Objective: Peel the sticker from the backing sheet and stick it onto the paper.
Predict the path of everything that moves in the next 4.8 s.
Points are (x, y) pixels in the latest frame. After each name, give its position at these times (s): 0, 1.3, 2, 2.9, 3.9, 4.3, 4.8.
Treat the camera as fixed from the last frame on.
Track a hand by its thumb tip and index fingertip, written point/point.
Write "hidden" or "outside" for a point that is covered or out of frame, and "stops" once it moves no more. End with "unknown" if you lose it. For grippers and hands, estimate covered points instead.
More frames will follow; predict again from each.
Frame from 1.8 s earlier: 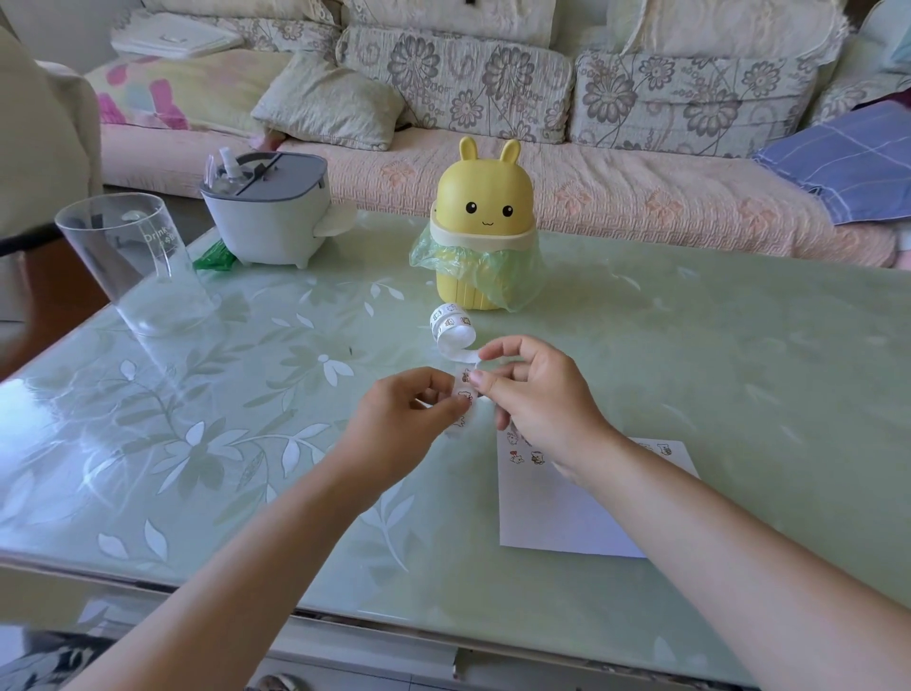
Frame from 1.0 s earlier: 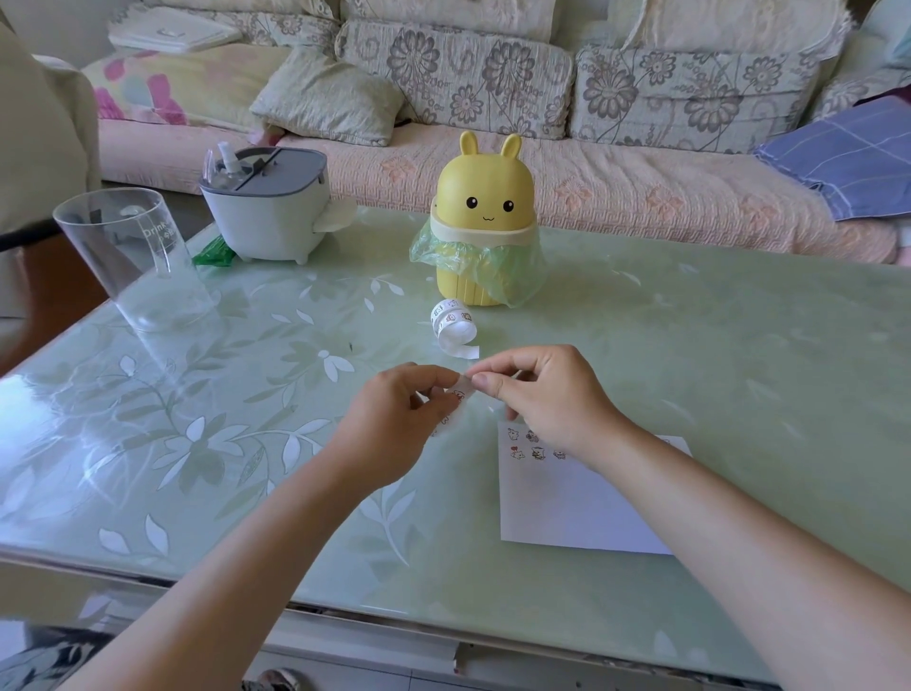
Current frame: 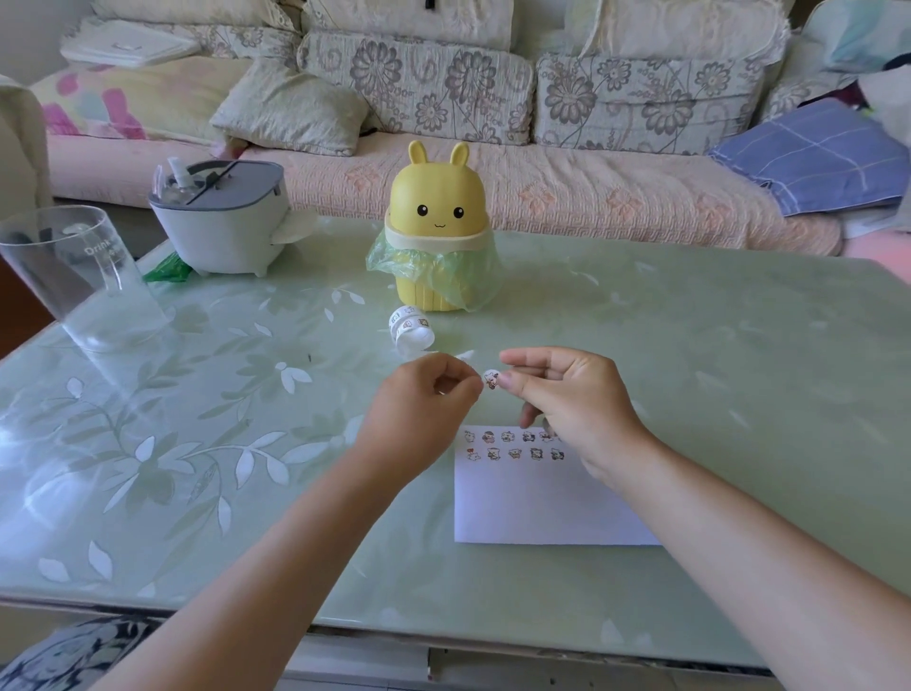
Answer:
small cartoon sticker: (491, 379) (588, 438) (575, 456) hidden hidden (588, 455) (588, 455)
left hand: (476, 377)/(479, 387) (558, 452)/(561, 418) (561, 459)/(557, 427) (550, 465)/(572, 459) (562, 502)/(552, 427) (562, 502)/(519, 416) (448, 436)/(437, 420)
right hand: (500, 377)/(503, 357) (592, 430)/(601, 446) (583, 445)/(597, 459) (599, 443)/(585, 429) (568, 504)/(556, 427) (565, 477)/(601, 421) (496, 424)/(492, 438)

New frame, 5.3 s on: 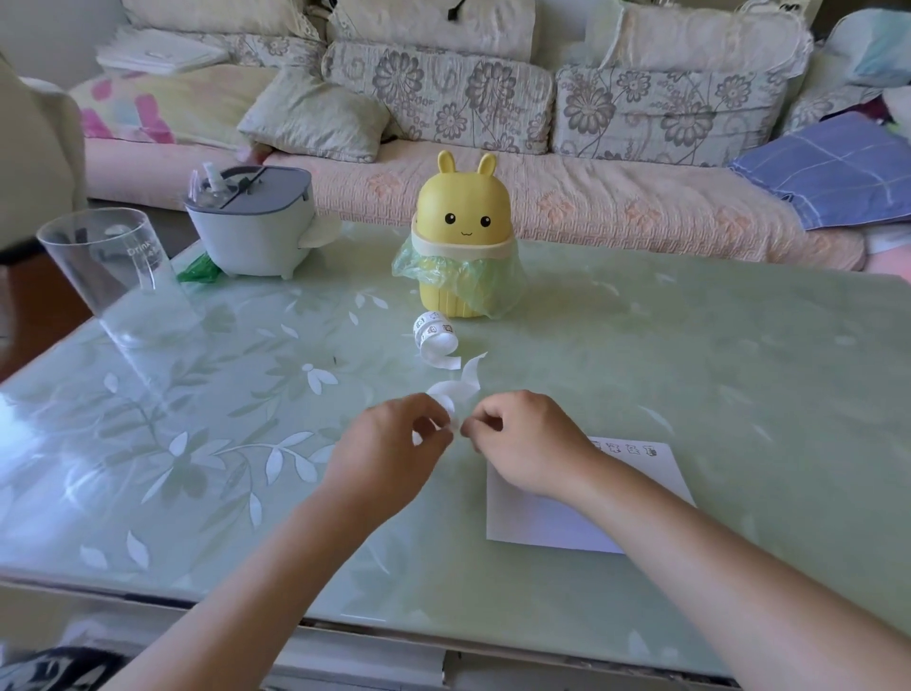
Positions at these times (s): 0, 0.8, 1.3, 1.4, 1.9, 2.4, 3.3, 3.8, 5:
white sticker backing strip: (448, 399) (440, 421) (440, 440) (442, 441) (444, 442) (445, 446) (436, 432) stops
small cartoon sticker: hidden (442, 384) (439, 402) (438, 406) (442, 407) (439, 412) (592, 425) (641, 463) (633, 466)
left hand: (449, 424)/(448, 427) (426, 384)/(436, 392) (428, 389)/(445, 405) (427, 394)/(444, 410) (425, 389)/(442, 404) (415, 401)/(434, 422) (558, 437)/(566, 420) (604, 494)/(606, 463) (598, 493)/(617, 469)
right hand: (470, 420)/(474, 443) (455, 383)/(457, 374) (443, 405)/(436, 392) (444, 409)/(436, 399) (445, 405)/(439, 393) (443, 410)/(437, 407) (592, 419)/(591, 423) (641, 457)/(643, 461) (627, 454)/(662, 456)

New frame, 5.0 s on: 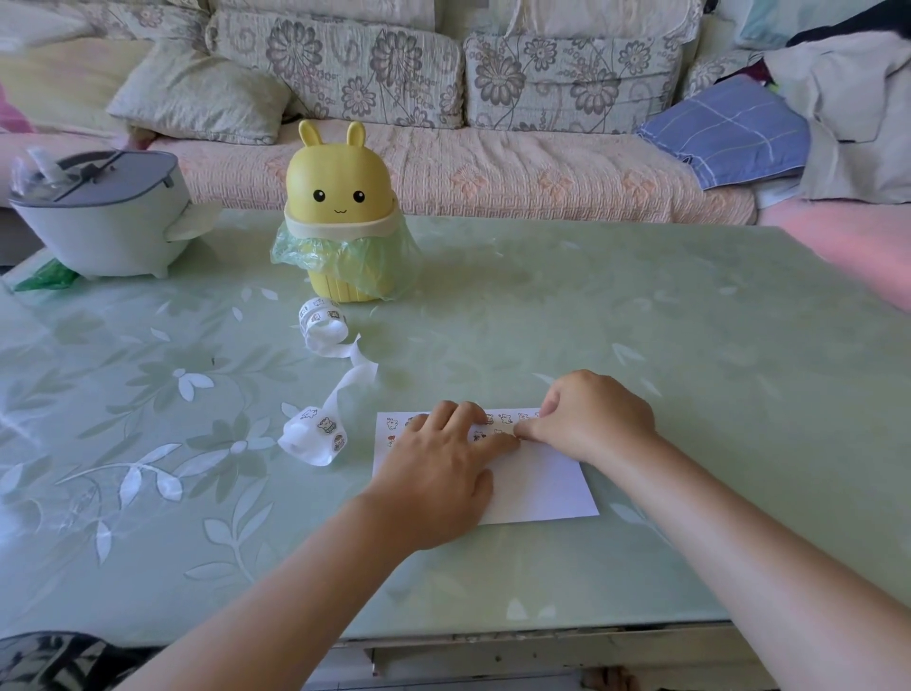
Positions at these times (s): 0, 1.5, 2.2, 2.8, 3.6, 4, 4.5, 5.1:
white sticker backing strip: (317, 427) (317, 427) (322, 422) (314, 408) (304, 422) (297, 424) stops
small cartoon sticker: hidden hidden hidden (306, 377) (303, 399) (299, 400) stops
left hand: (482, 466)/(506, 439) (483, 464)/(490, 433) (311, 436)/(298, 399) (263, 400)/(275, 391) (290, 381)/(304, 400) (286, 385)/(304, 398) (281, 385)/(298, 400) (284, 389)/(297, 406)
right hand: (516, 423)/(551, 421) (503, 443)/(499, 407) (336, 400)/(349, 421) (324, 404)/(319, 400) (310, 389)/(305, 384) (304, 395)/(296, 389) stops

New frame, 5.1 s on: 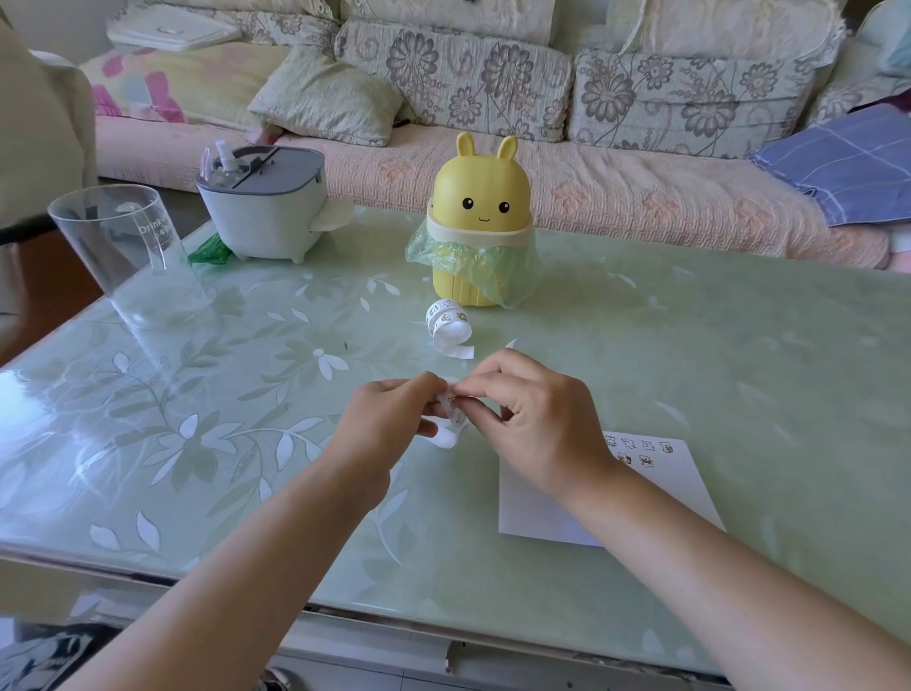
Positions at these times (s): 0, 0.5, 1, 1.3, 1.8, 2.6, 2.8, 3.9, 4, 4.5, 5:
white sticker backing strip: (446, 420) (445, 419) (463, 428) stops
small cartoon sticker: (451, 395) (456, 398) (563, 400) (646, 427) (693, 464) (682, 467) (683, 467) hidden hidden hidden hidden
left hand: (442, 384)/(455, 403) (422, 378)/(444, 400) (516, 381)/(508, 356) (599, 460)/(608, 442) (632, 483)/(647, 466) (636, 491)/(655, 468) (636, 490)/(654, 465) (651, 499)/(646, 445) (654, 501)/(645, 436) (658, 503)/(641, 427) (650, 498)/(633, 425)
right hand: (459, 391)/(456, 388) (465, 394)/(465, 397) (553, 397)/(557, 397) (633, 427)/(638, 428) (671, 453)/(674, 461) (670, 453)/(672, 458) (664, 444)/(678, 419) (688, 515)/(668, 445) (684, 522)/(670, 443) (684, 516)/(661, 436) (669, 516)/(649, 430)

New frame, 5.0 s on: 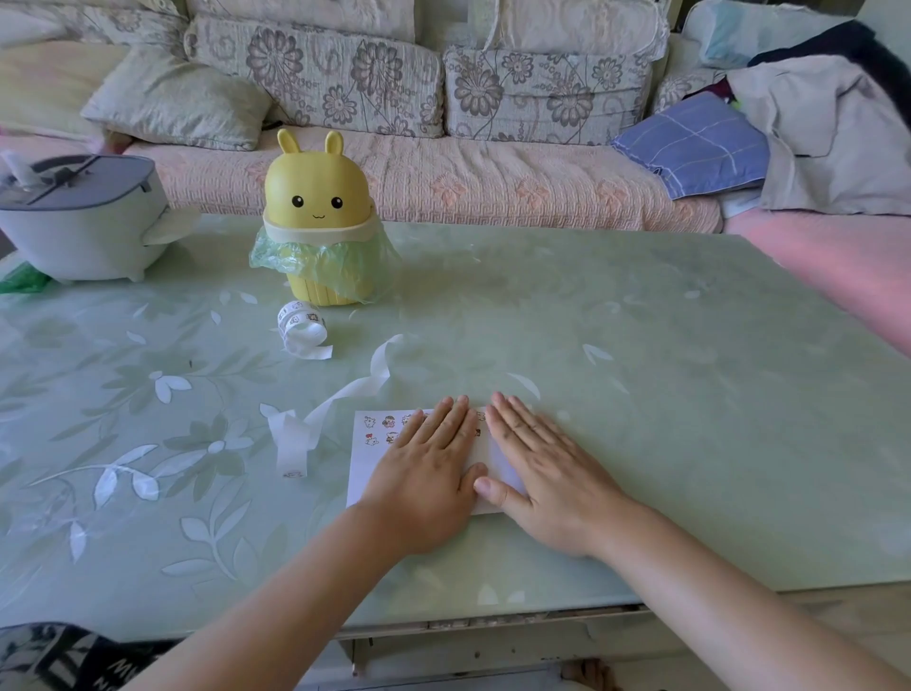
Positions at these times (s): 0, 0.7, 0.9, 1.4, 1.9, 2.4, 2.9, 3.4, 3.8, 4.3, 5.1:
white sticker backing strip: (299, 432) (299, 432) (299, 432) (286, 453) (270, 436) (279, 448) (260, 432) (257, 435) (259, 438) (317, 423) (317, 423)
small cartoon sticker: hidden hidden hidden hidden hidden hidden (269, 407) (268, 409) (267, 410) (339, 406) (519, 406)
left hand: (480, 462)/(476, 398) (364, 404)/(372, 391) (272, 385)/(284, 372) (281, 476)/(265, 461) (254, 402)/(256, 393) (270, 391)/(281, 416) (258, 392)/(278, 406) (259, 394)/(276, 408) (264, 401)/(279, 416) (304, 400)/(290, 375) (492, 456)/(506, 430)
right hand: (487, 476)/(491, 400) (409, 409)/(401, 410) (347, 411)/(353, 432) (283, 436)/(294, 456) (280, 427)/(275, 427) (267, 418)/(278, 405) (285, 403)/(269, 395) (281, 406)/(263, 401) (286, 412)/(277, 414) (341, 401)/(347, 403) (526, 404)/(527, 408)

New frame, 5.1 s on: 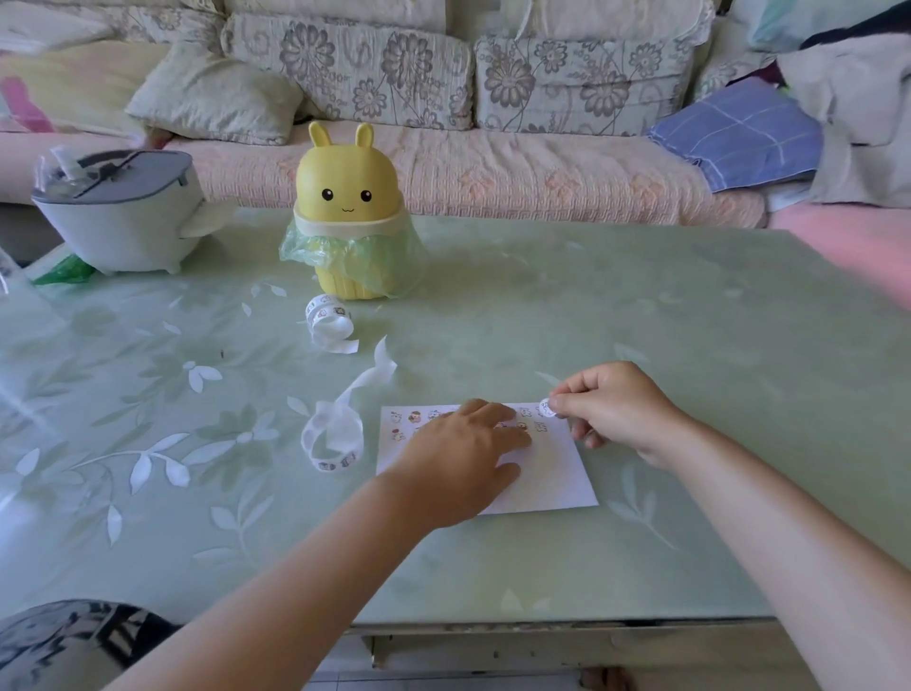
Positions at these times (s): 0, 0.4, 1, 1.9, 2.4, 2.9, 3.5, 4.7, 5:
white sticker backing strip: (336, 425) (336, 425) (336, 425) (336, 425) (336, 425) (336, 425) (336, 425) (313, 400) (316, 406)
small cartoon sticker: (547, 407) (562, 421) (559, 423) (557, 425) (557, 425) (557, 425) hidden hidden hidden
left hand: (518, 458)/(533, 431) (527, 457)/(523, 443) (519, 460)/(531, 436) (525, 458)/(542, 427) (530, 455)/(544, 416) (541, 458)/(545, 408) (396, 420)/(390, 406) (313, 389)/(325, 406) (309, 383)/(325, 399)
right hand: (555, 405)/(555, 409) (567, 413)/(566, 418) (558, 415)/(558, 422) (566, 409)/(568, 400) (580, 447)/(555, 419) (582, 443)/(560, 438) (431, 413)/(416, 418) (332, 371)/(332, 374) (333, 387)/(332, 372)

